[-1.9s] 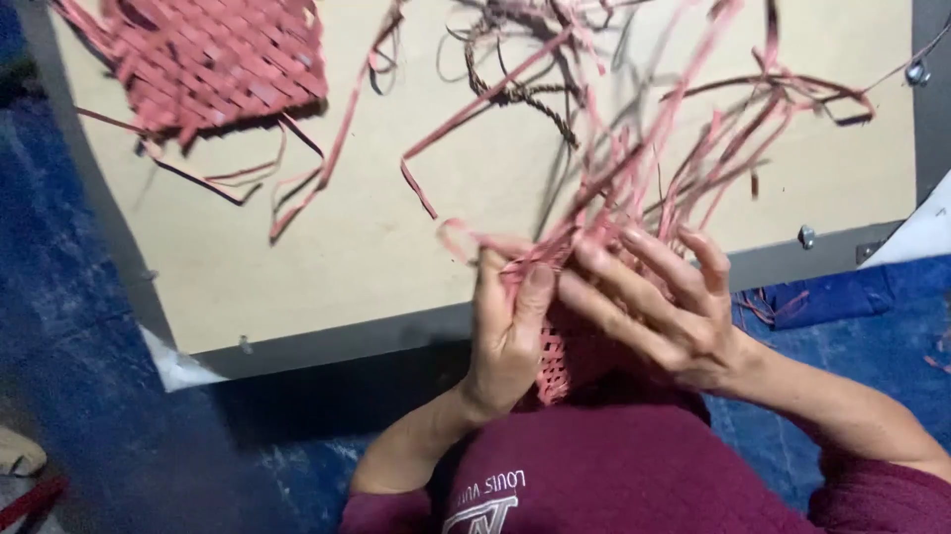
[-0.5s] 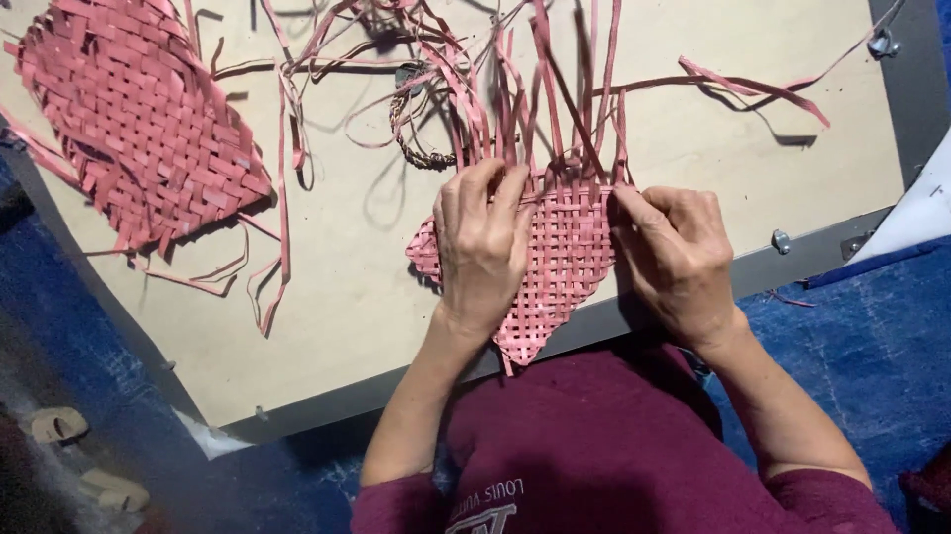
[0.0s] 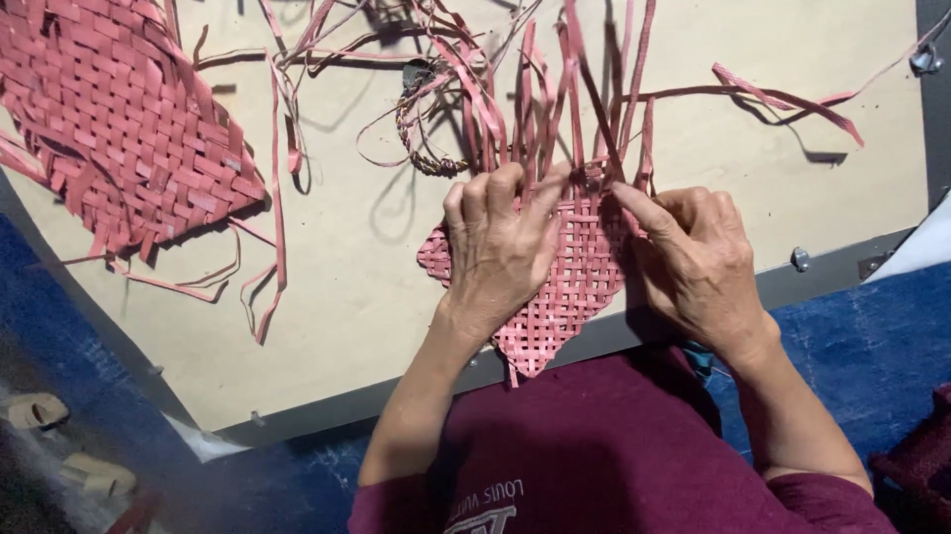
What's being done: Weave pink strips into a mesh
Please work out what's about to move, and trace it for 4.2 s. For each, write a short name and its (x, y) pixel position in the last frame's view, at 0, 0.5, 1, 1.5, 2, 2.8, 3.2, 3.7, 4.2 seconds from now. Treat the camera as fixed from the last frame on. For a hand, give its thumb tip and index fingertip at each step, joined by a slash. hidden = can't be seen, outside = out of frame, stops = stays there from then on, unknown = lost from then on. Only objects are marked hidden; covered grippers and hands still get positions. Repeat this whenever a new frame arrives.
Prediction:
small pink woven mesh with long loose strips: (541, 264) (539, 262) (538, 264) (537, 261) (538, 263) (535, 258) (536, 257) (529, 257) (524, 252)
left hand: (555, 216)/(567, 168) (557, 212)/(557, 184) (553, 208)/(568, 178) (552, 214)/(589, 182) (549, 209)/(592, 180) (543, 210)/(595, 174) (535, 212)/(594, 170) (567, 198)/(591, 163) (559, 197)/(575, 165)
right hand: (640, 235)/(616, 186) (641, 237)/(631, 172) (626, 234)/(632, 154) (619, 231)/(628, 156) (601, 234)/(628, 181) (651, 199)/(643, 194) (644, 216)/(639, 200) (640, 195)/(641, 179) (639, 238)/(638, 215)

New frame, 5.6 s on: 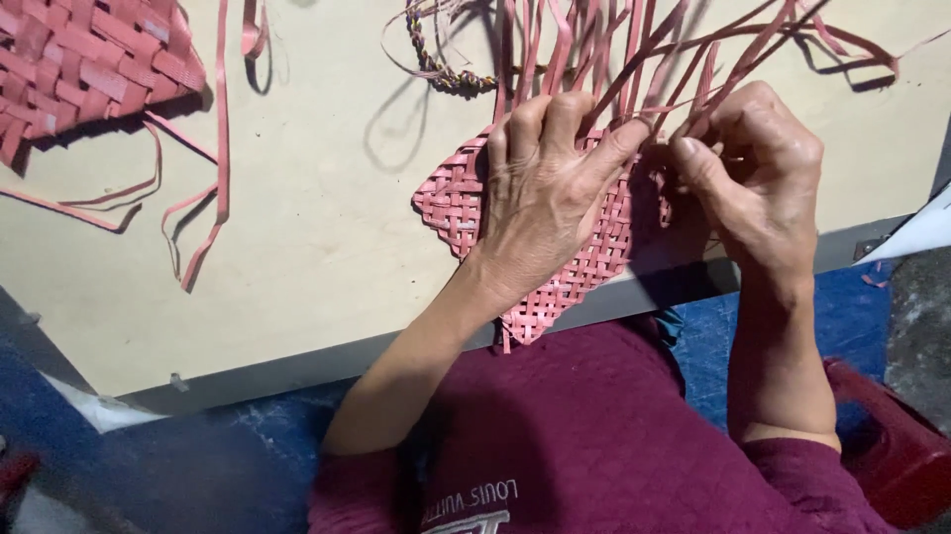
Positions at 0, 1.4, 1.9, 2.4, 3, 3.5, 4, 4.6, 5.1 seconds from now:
small pink woven mesh with long loose strips: (545, 218) (550, 225) (549, 224) (541, 220) (538, 219) (541, 222) (558, 239) (549, 236) (543, 234)
left hand: (607, 150)/(637, 119) (565, 175)/(643, 140) (583, 180)/(655, 149) (602, 172)/(655, 153) (577, 182)/(651, 109) (598, 177)/(663, 105) (546, 171)/(616, 111) (575, 182)/(635, 158) (591, 180)/(661, 155)
right hand: (675, 132)/(688, 140) (675, 122)/(684, 123) (668, 132)/(670, 109) (689, 133)/(694, 141) (632, 171)/(660, 147) (639, 166)/(645, 172) (652, 171)/(656, 173) (672, 170)/(679, 160) (675, 140)/(684, 129)

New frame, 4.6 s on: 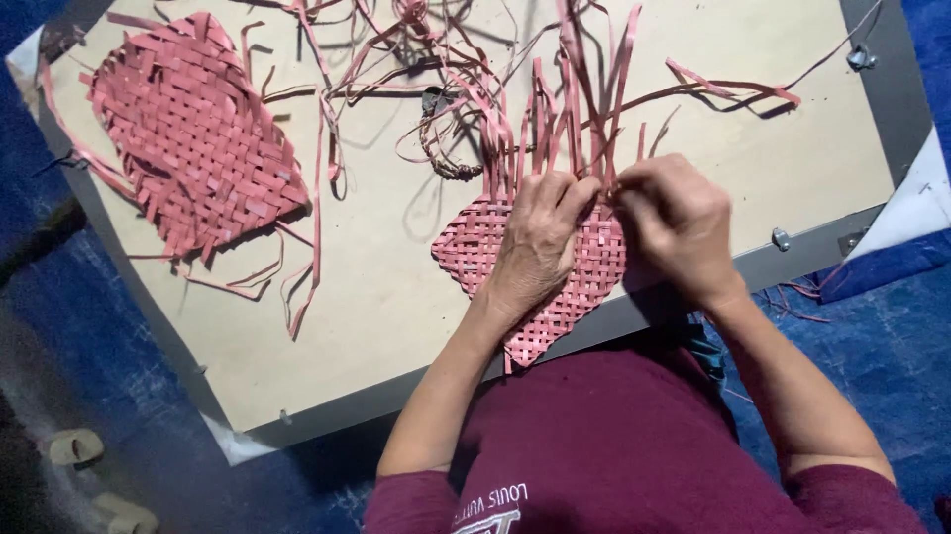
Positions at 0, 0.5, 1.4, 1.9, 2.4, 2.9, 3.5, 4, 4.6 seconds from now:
left hand: (559, 217)/(596, 188) (564, 211)/(606, 180) (565, 205)/(601, 166) (554, 215)/(601, 176) (564, 210)/(598, 159) (580, 214)/(606, 195) (588, 186)/(597, 181) (586, 194)/(599, 191) (573, 201)/(592, 187)
right hand: (623, 190)/(623, 181) (628, 170)/(631, 159) (672, 167)/(683, 97) (634, 207)/(639, 167) (614, 196)/(613, 164) (619, 197)/(615, 182) (605, 231)/(605, 176) (617, 228)/(620, 201) (613, 223)/(620, 193)

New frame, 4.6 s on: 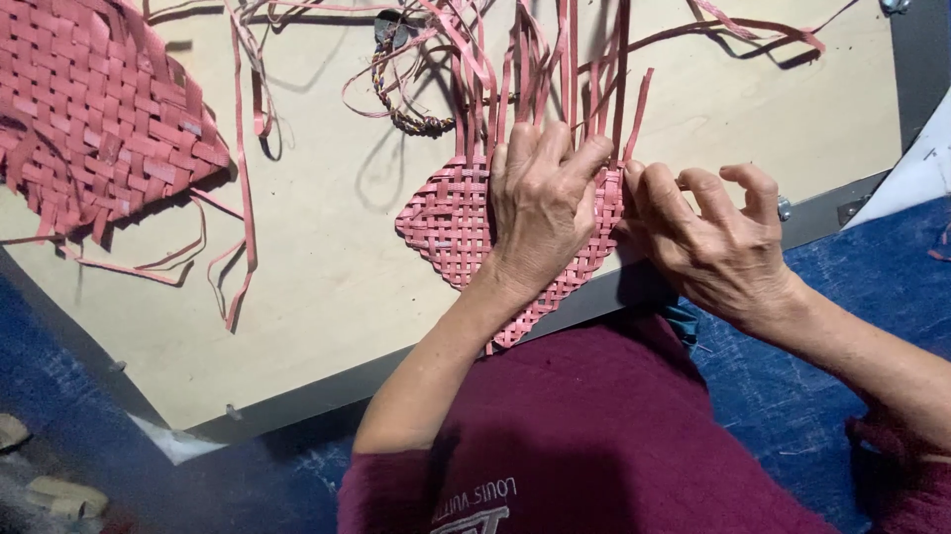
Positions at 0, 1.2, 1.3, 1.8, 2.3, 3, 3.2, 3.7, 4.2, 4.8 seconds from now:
small pink woven mesh with long loose strips: (517, 233) (515, 227) (514, 229) (518, 228) (539, 233) (538, 234) (542, 233) (548, 240) (555, 238) (559, 238)
left hand: (570, 168)/(597, 154) (579, 173)/(590, 170) (581, 167)/(591, 171) (577, 169)/(592, 170) (560, 153)/(574, 132) (587, 117)/(586, 83) (582, 111)/(594, 97) (578, 112)/(599, 100) (654, 140)/(639, 126) (607, 145)/(611, 155)
right hand: (619, 197)/(630, 161) (611, 130)/(632, 138) (606, 128)/(633, 135) (656, 180)/(630, 158) (607, 176)/(612, 153) (651, 144)/(646, 143) (652, 143)/(649, 142) (654, 147)/(647, 150) (658, 143)/(647, 146) (627, 158)/(625, 160)

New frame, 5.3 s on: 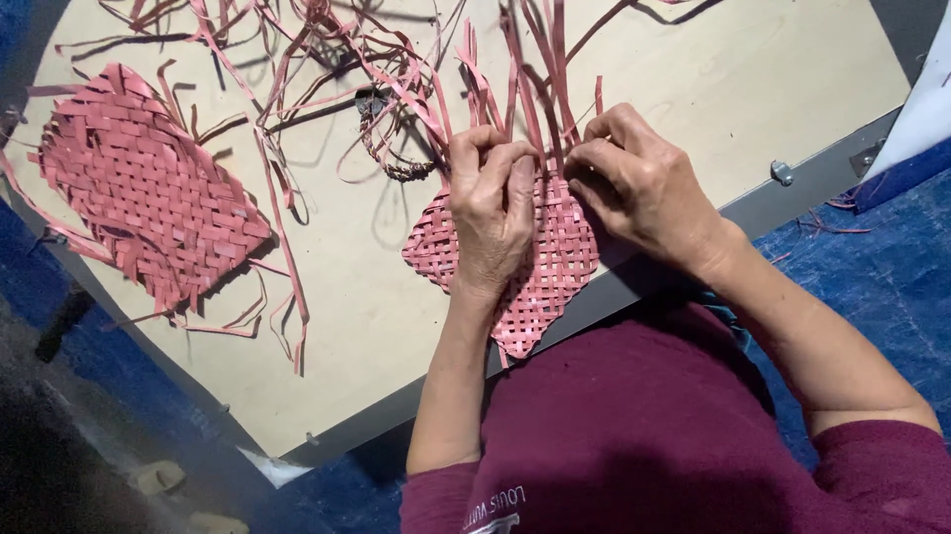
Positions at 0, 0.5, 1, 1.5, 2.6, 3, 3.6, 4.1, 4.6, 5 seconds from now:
left hand: (523, 158)/(531, 156) (473, 151)/(489, 124) (492, 162)/(499, 129) (522, 167)/(524, 160) (522, 191)/(514, 200) (496, 199)/(509, 196) (506, 165)/(529, 156) (533, 181)/(549, 166) (548, 186)/(547, 172) (529, 170)/(535, 158)
right hand: (575, 181)/(577, 162) (554, 185)/(548, 168) (541, 176)/(538, 170) (544, 170)/(551, 158) (543, 181)/(537, 174) (544, 181)/(551, 177) (595, 179)/(586, 153) (597, 172)/(591, 163) (624, 133)/(608, 120) (533, 155)/(543, 54)

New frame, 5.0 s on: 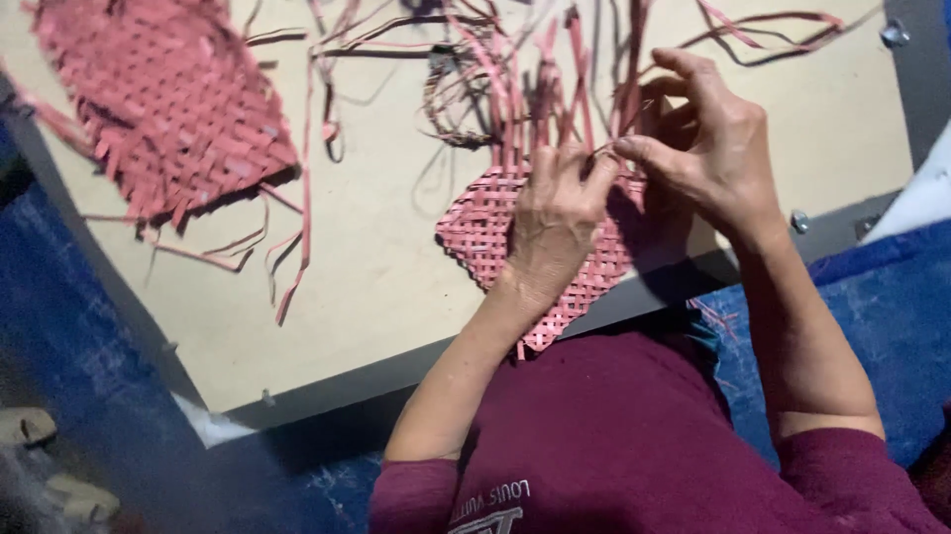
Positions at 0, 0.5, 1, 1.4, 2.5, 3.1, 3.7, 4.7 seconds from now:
left hand: (594, 164)/(604, 153) (595, 176)/(612, 160) (602, 181)/(607, 157) (588, 196)/(630, 158) (609, 189)/(634, 168) (612, 201)/(650, 177) (612, 207)/(647, 177) (621, 183)/(615, 193)
right hand: (609, 148)/(650, 54) (604, 121)/(628, 86) (688, 89)/(691, 62) (649, 191)/(667, 155) (797, 216)/(790, 228) (662, 193)/(681, 146) (664, 185)/(671, 171) (655, 186)/(646, 186)

